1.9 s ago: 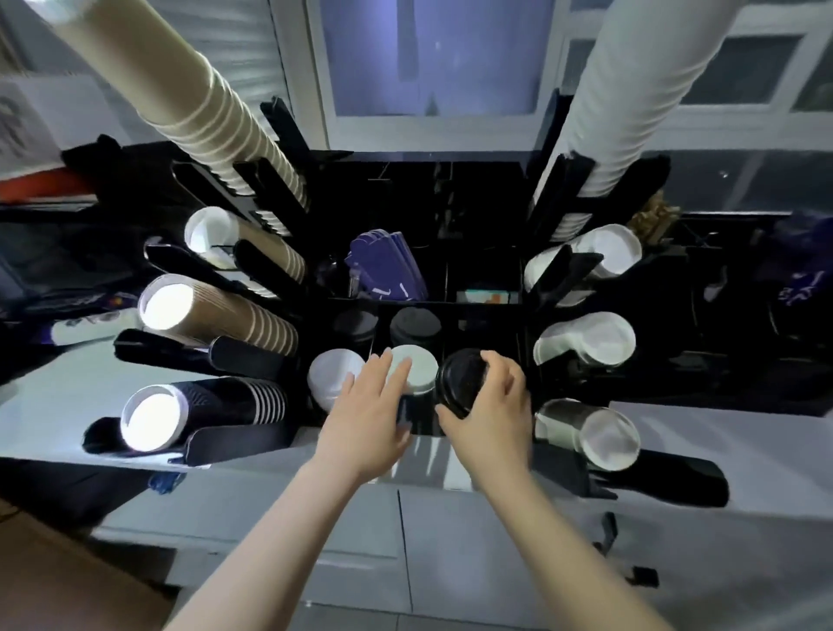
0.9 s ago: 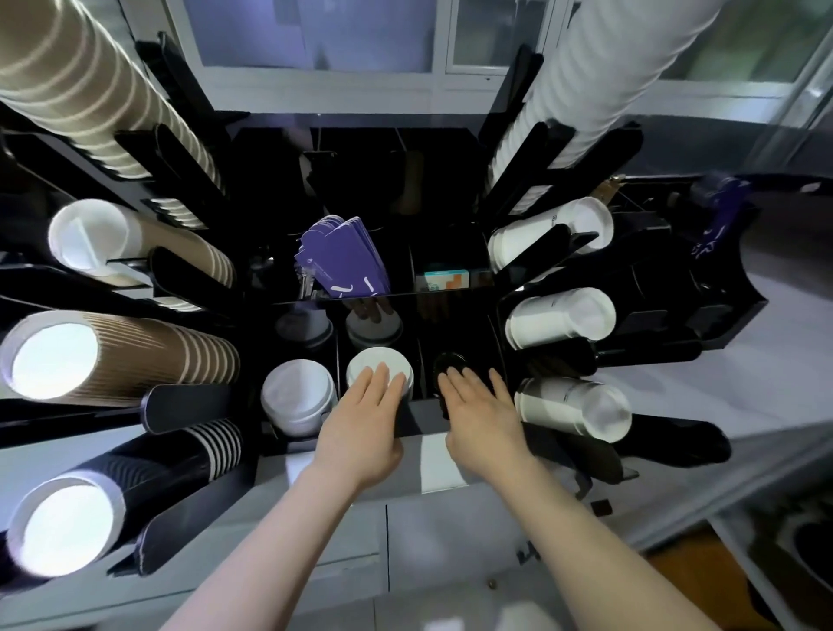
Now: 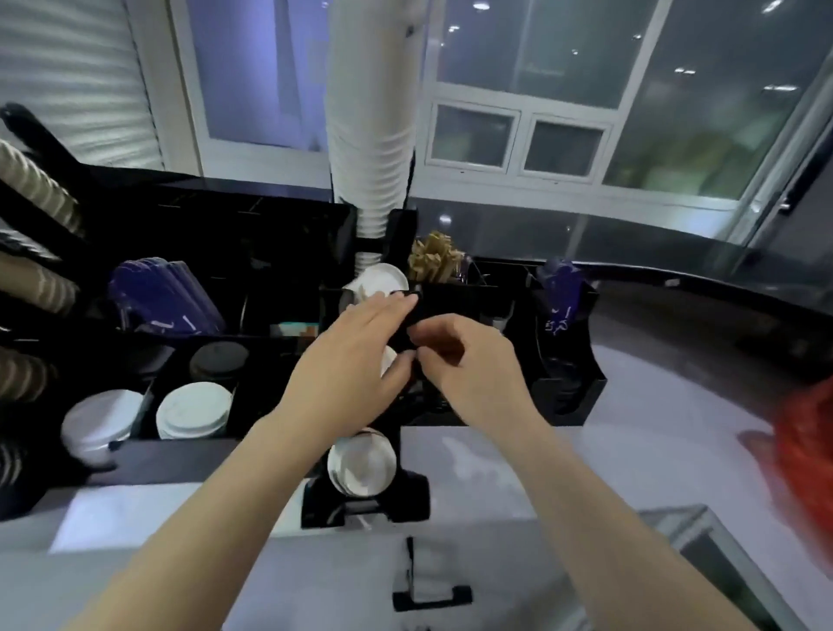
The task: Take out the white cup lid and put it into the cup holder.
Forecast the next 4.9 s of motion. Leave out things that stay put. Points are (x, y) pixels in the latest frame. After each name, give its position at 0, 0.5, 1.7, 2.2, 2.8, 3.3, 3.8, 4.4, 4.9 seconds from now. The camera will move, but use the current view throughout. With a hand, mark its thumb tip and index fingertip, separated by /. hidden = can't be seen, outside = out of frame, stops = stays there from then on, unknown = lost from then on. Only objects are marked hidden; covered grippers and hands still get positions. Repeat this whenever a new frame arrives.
stack of black cup lids: hidden hidden (572, 384) (572, 384) (570, 377) (607, 348) (668, 376) (631, 368) (512, 379)
left hand: (412, 350)/(415, 290) (535, 382)/(519, 331) (523, 412)/(506, 370) (520, 413)/(505, 370) (518, 415)/(504, 373) (529, 417)/(514, 368) (573, 408)/(571, 373) (593, 392)/(579, 348) (509, 383)/(492, 363)
right hand: (422, 351)/(406, 334) (563, 385)/(551, 368) (565, 404)/(550, 350) (559, 408)/(545, 357) (564, 402)/(540, 347) (592, 379)/(585, 324) (651, 406)/(652, 349) (611, 405)/(604, 341) (479, 441)/(462, 305)

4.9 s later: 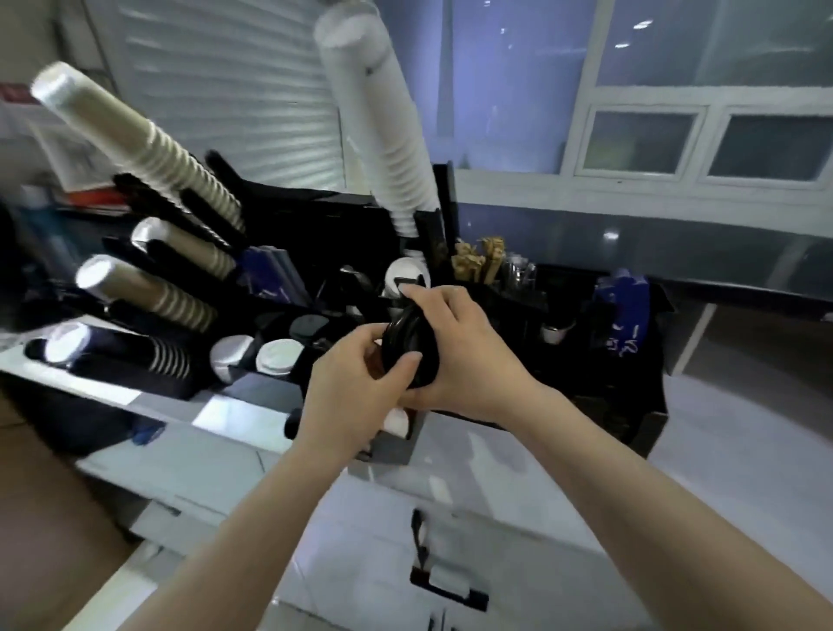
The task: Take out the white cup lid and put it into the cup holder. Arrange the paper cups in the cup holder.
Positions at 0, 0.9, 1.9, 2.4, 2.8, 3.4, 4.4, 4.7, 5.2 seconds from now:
stack of black cup lids: (409, 347) (199, 357) (308, 365) (314, 361) (319, 376) (310, 366) hidden hidden hidden
stack of white paper cups: (364, 72) (364, 72) (364, 72) (364, 72) (364, 72) (364, 72) (364, 72) (360, 102) (391, 104)
left hand: (416, 354)/(404, 335) (182, 356)/(196, 344) (239, 393)/(266, 362) (240, 390)/(267, 367) (240, 392)/(269, 363) (243, 387)/(267, 344) (239, 189)/(241, 132) (343, 194)/(348, 136) (384, 203)/(387, 139)
right hand: (389, 400)/(400, 285) (201, 385)/(217, 322) (300, 388)/(323, 338) (306, 383)/(325, 333) (305, 404)/(336, 346) (301, 396)/(314, 349) (305, 183)/(310, 160) (355, 165)/(401, 101) (360, 167)/(403, 111)

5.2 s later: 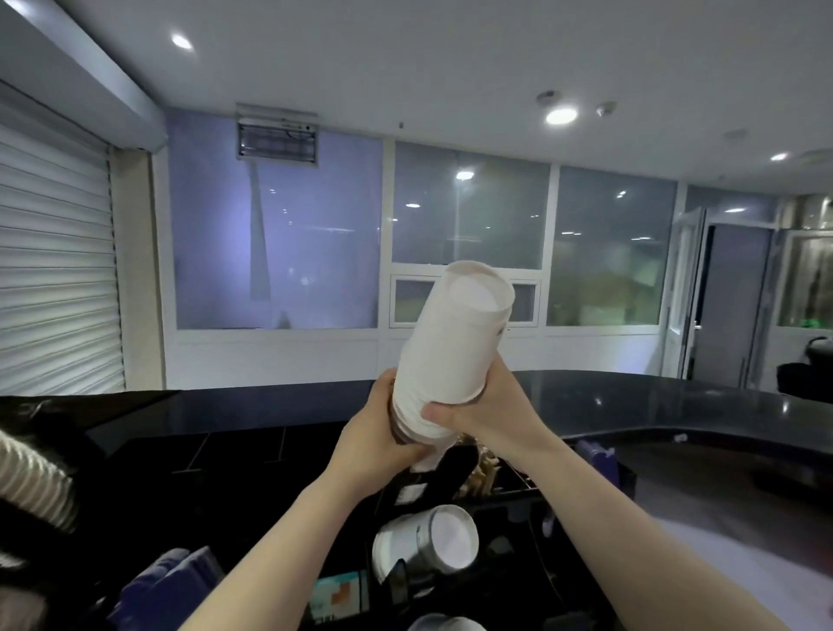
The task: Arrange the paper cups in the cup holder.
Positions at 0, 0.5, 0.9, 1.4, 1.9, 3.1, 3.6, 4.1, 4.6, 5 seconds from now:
stack of white paper cups: (453, 345) (482, 312) (527, 318) (504, 473) (484, 481) (427, 524) (441, 516) (432, 529) (437, 539) (437, 539)
short stack of white paper cups: hidden hidden hidden hidden hidden hidden (459, 502) (454, 499) (448, 475) (490, 497)
left hand: (436, 450)/(413, 369) (447, 452)/(416, 360) (461, 449)/(425, 331) (457, 556)/(462, 455) (369, 533)/(392, 513) (342, 572)/(368, 548) (385, 574)/(410, 518) (379, 585)/(416, 538) (407, 533)/(418, 523) (447, 547)/(433, 495)
right hand: (419, 416)/(446, 345) (420, 380)/(485, 309) (425, 405)/(483, 324) (521, 472)/(567, 395) (495, 445)/(538, 400) (419, 548)/(461, 465) (460, 569)/(448, 523) (448, 574)/(431, 530) (441, 541)/(441, 500) (463, 592)/(485, 490)

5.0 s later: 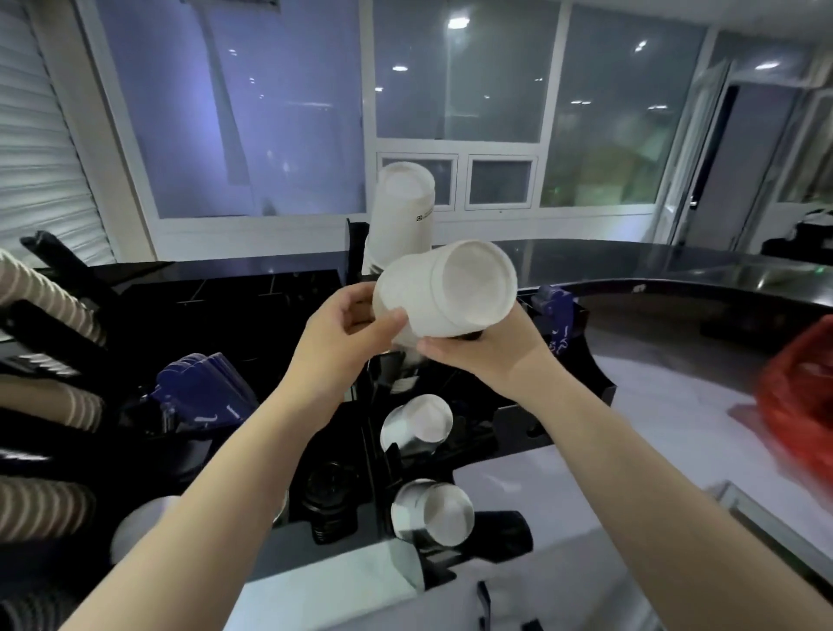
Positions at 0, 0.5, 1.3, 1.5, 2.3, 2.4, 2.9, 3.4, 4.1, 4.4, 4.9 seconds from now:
short stack of white paper cups: (442, 291) (465, 401) (424, 426) (429, 421) stops
stack of white paper cups: (401, 211) (401, 211) (401, 211) (401, 211) (400, 227) (401, 225) (406, 218) (439, 194) (454, 327) (506, 455) (463, 497)
left hand: (400, 311)/(393, 285) (398, 417)/(387, 380) (317, 434)/(330, 408) (328, 405)/(338, 377) (399, 286)/(385, 262) (396, 289)/(389, 265) (391, 236)/(390, 262) (408, 210)/(385, 205) (397, 363)/(369, 318) (386, 465)/(371, 417) (296, 542)/(299, 491)
right hand: (413, 342)/(435, 278) (472, 428)/(503, 351) (428, 426)/(431, 379) (455, 369)/(445, 357) (388, 292)/(395, 267) (388, 286)/(401, 266) (392, 282)/(399, 251) (413, 245)/(420, 206) (455, 348)/(494, 270) (509, 465)/(571, 380) (451, 528)/(485, 447)

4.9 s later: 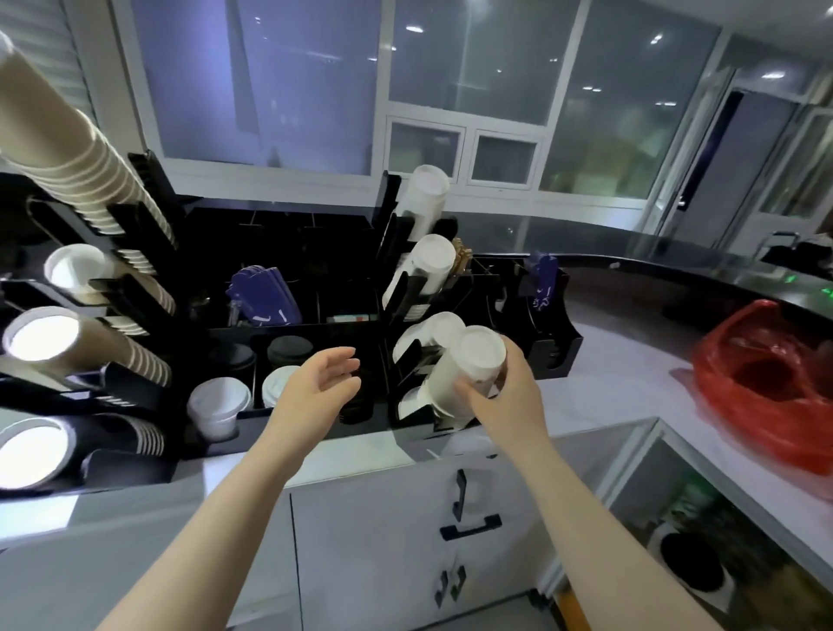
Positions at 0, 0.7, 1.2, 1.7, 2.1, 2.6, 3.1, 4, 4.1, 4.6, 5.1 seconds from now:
stack of white paper cups: (463, 372) (446, 397) stops
short stack of white paper cups: (423, 198) (423, 198) (423, 198) (423, 198) (421, 203) (421, 202) (425, 200) (470, 191) (471, 205) (489, 277) (439, 329)
left hand: (355, 380)/(358, 350) (332, 400)/(339, 375) (371, 365)/(379, 341) (385, 256)/(381, 234) (409, 226)/(397, 209) (394, 208)/(410, 222) (411, 196)/(414, 223) (429, 206)/(421, 193) (433, 217)/(425, 201) (418, 241)/(427, 227) (366, 283)/(380, 266)
right hand: (456, 385)/(484, 336) (445, 406)/(455, 371) (463, 367)/(470, 342) (465, 248)/(465, 235) (433, 237)/(429, 211) (425, 243)/(418, 221) (427, 244)/(422, 219) (467, 202)/(489, 167) (474, 209)/(498, 174) (500, 275)/(511, 235) (440, 343)/(450, 295)

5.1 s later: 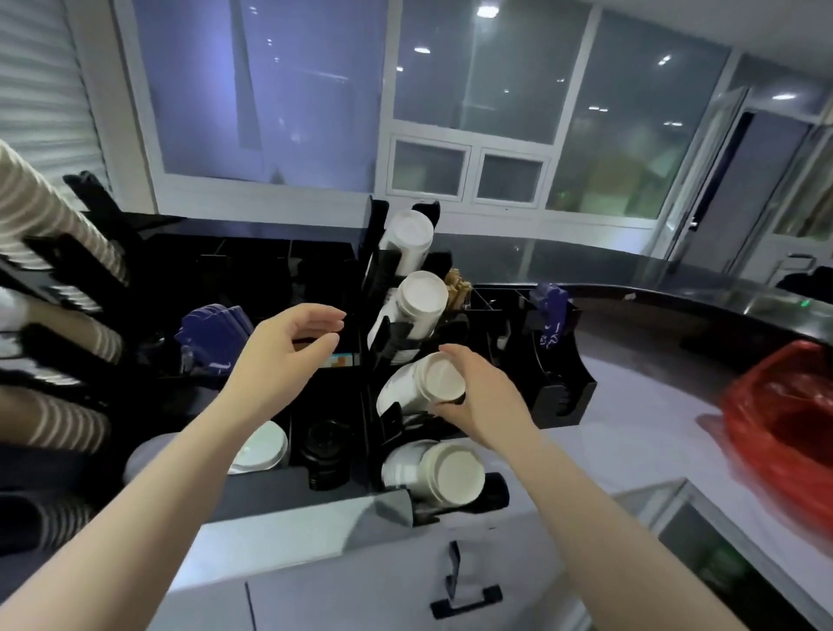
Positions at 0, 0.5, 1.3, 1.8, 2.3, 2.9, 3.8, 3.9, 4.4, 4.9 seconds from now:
short stack of white paper cups: (427, 384) (405, 384) stops
stack of brown paper cups: (29, 208) (29, 208) (29, 208) outside outside outside outside outside outside outside
left hand: (333, 335)/(350, 315) (213, 412)/(232, 368) outside outside outside outside outside outside outside outside
right hand: (427, 403)/(441, 343) (331, 407)/(331, 335) outside outside/(7, 169) outside/(48, 174) outside outside outside outside outside

